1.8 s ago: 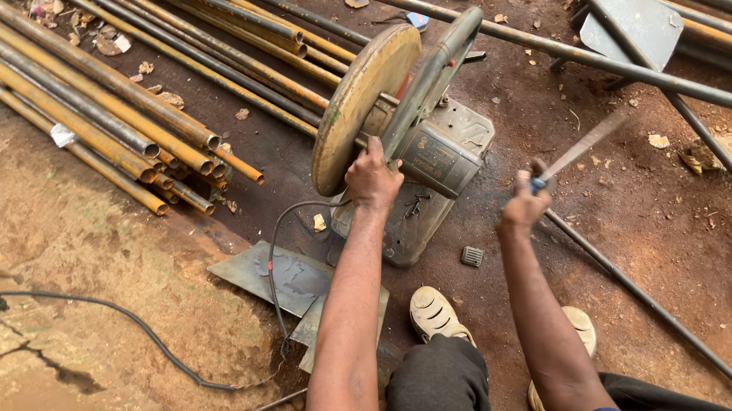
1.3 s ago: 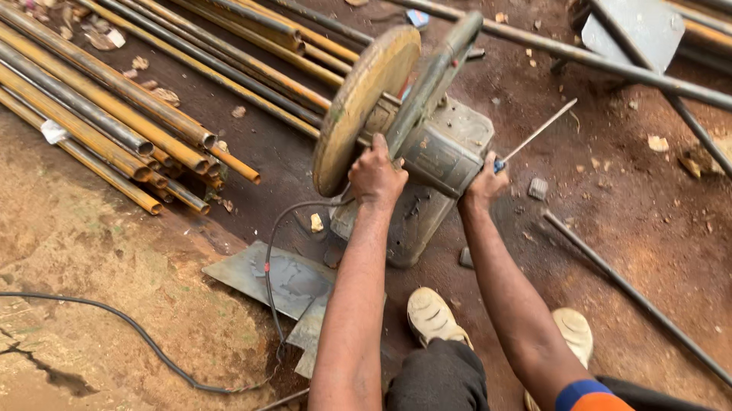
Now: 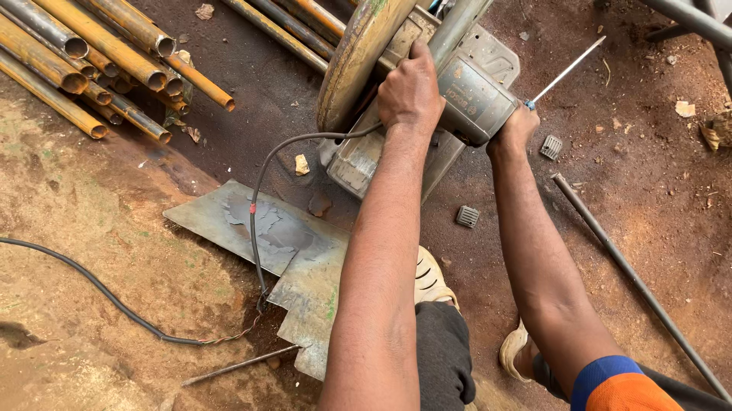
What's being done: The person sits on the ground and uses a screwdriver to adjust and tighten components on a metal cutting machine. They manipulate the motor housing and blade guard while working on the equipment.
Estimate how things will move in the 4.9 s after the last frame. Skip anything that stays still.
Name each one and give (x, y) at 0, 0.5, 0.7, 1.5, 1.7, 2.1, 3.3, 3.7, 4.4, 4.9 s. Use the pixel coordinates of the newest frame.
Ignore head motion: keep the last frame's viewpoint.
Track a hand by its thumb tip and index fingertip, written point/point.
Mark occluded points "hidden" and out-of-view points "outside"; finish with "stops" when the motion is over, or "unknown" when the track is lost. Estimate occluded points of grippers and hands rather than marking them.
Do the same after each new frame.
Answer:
blue-handled screwdriver: (559, 78) (560, 74) (562, 72) (567, 62) (559, 59) (519, 41) (487, 92) (483, 112) (486, 112) (484, 123)
chop saw with yellow blade guard: (412, 69) (412, 67) (413, 62) (417, 68) (416, 62) (396, 40) (398, 41) (366, 82) (362, 95) (360, 93)
grey motor housing: (475, 103) (472, 101) (473, 100) (475, 103) (470, 106) (444, 113) (435, 192) stops
left hand: (429, 85)/(415, 58) (431, 93)/(412, 63) (429, 98)/(412, 64) (419, 105)/(398, 72) (414, 109)/(387, 88) (374, 128)/(346, 120) (356, 189)/(313, 175) (346, 217)/(305, 205) (354, 216)/(309, 213) (354, 213)/(311, 212)
right hand: (520, 107)/(512, 101) (516, 103)/(513, 100) (516, 102)/(514, 101) (523, 97)/(517, 100) (517, 98)/(511, 103) (496, 98)/(487, 105) (510, 127)/(493, 120) (525, 130)/(516, 125) (526, 129)/(527, 120) (526, 138)/(525, 132)

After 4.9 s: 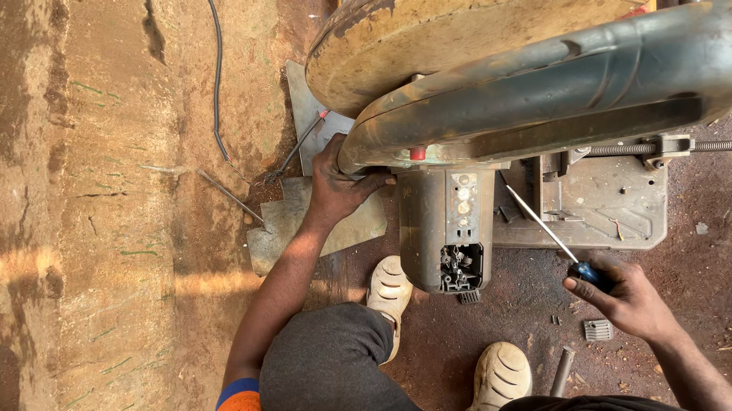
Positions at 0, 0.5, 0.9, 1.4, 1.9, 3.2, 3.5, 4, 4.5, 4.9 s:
blue-handled screwdriver: (558, 241) (628, 285) (621, 279) (510, 224) (520, 224) (537, 222) (542, 224) (555, 218) (558, 224) (521, 193)
chop saw with yellow blade guard: (475, 108) (490, 124) (490, 124) (484, 133) (489, 125) (486, 125) (485, 122) (491, 118) (497, 124) (493, 113)
grey motor housing: (446, 231) (446, 231) (446, 231) (454, 236) (455, 233) (456, 233) (457, 235) (463, 234) (466, 238) (466, 222)
left hand: (392, 179)/(370, 146) (371, 216)/(318, 150) (428, 259)/(394, 214) (461, 246)/(432, 193) (461, 242)/(438, 199) (460, 243)/(436, 204) (461, 244)/(439, 206) (466, 244)/(443, 211) (470, 246)/(450, 208) (478, 221)/(449, 190)
right hand: (569, 287)/(576, 283) (608, 320)/(602, 312) (533, 309)/(540, 266) (493, 264)/(476, 231) (488, 263)/(472, 226) (493, 261)/(474, 245) (495, 265)/(479, 255) (503, 261)/(485, 253) (505, 266)/(487, 243) (511, 235)/(483, 212)

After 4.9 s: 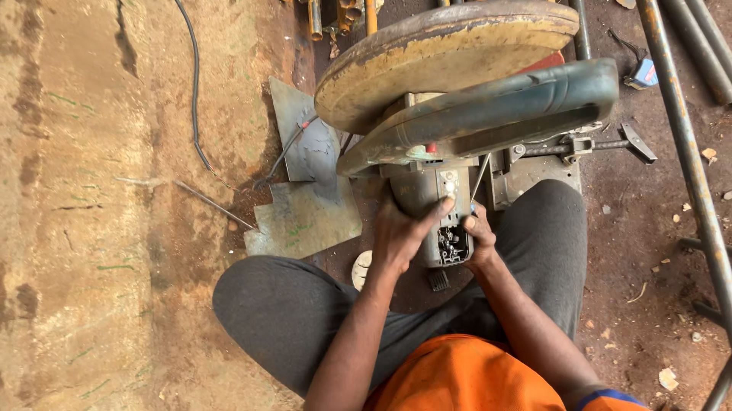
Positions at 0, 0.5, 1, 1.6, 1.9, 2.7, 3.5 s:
blue-handled screwdriver: (477, 186) (483, 188) (493, 187) (499, 192) (511, 199) (579, 272) (617, 311)
chop saw with yellow blade guard: (455, 114) (449, 111) (461, 108) (471, 117) (456, 127) stops
grey motor housing: (435, 213) (433, 212) (438, 211) (445, 221) (451, 243) (449, 248) (448, 250)
left hand: (447, 210)/(417, 187) (443, 200)/(410, 169) (450, 201)/(417, 173) (465, 222)/(427, 201) (467, 240)/(432, 217) (459, 253)/(427, 219) (462, 253)/(429, 219)
right hand: (473, 223)/(446, 206) (469, 223)/(445, 208) (476, 228)/(452, 212) (483, 239)/(457, 228) (487, 255)/(462, 232) (619, 318)/(612, 300) (714, 346)/(714, 323)

